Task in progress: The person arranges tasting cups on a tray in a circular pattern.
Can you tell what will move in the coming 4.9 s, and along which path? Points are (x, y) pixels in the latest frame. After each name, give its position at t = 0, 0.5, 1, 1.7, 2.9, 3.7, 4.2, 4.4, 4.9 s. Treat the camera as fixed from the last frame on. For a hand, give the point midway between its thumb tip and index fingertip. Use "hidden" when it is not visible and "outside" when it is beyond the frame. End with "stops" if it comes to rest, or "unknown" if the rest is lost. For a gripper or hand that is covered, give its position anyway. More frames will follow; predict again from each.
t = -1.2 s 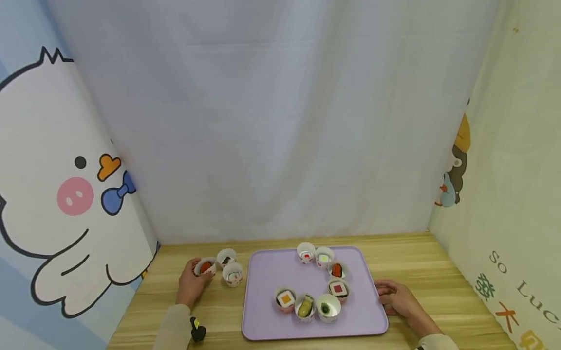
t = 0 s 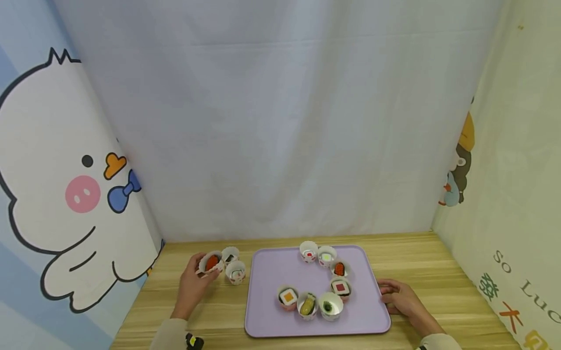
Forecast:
paper cup with red roe sushi: (211, 263) (231, 259) (251, 264) (268, 270) (276, 281) stops
left hand: (214, 256) (232, 252) (253, 256) (268, 263) (273, 274) (275, 278) (272, 276) (269, 274) (265, 260)

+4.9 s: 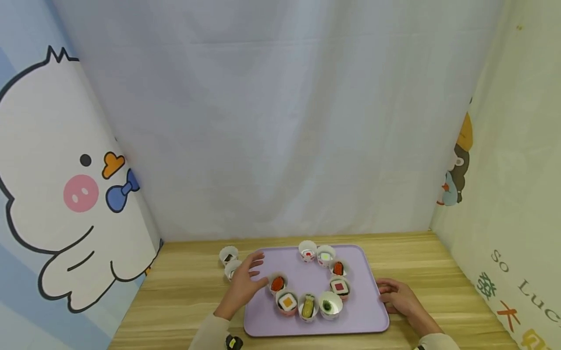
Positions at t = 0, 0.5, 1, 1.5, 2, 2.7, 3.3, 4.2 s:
paper cup with white sushi: (232, 270) (232, 270) (232, 270) (232, 270) (235, 272) (234, 271) (231, 271) (250, 258)
left hand: (264, 259) (243, 251) (226, 254) (225, 261) (237, 265) (237, 264) (233, 264) (251, 251)

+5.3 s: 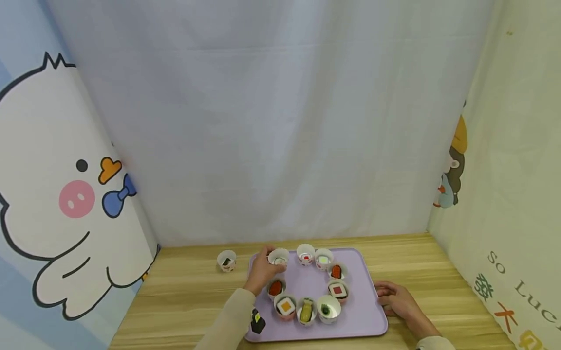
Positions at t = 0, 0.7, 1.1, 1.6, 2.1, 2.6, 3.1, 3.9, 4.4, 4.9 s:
left hand: (278, 253) (280, 261) (281, 261) (278, 261) (270, 257) (257, 250) (234, 240) (221, 244) (225, 251) (227, 254)

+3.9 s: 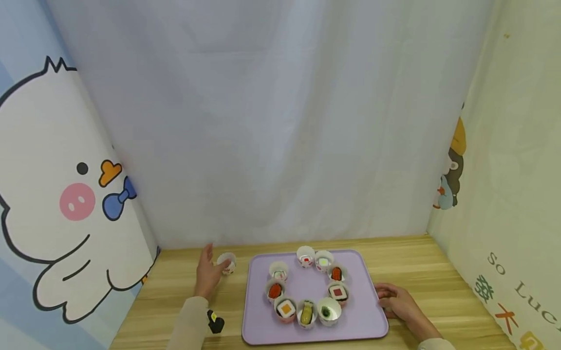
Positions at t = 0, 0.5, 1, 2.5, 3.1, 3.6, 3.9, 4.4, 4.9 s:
paper cup with black seaweed sushi: (227, 263) (226, 263) (226, 262) (245, 248) (267, 245) (279, 242) (284, 247) (287, 252) (288, 256)
left hand: (221, 247) (225, 254) (227, 256) (246, 242) (267, 239) (278, 237) (282, 240) (286, 246) (287, 249)

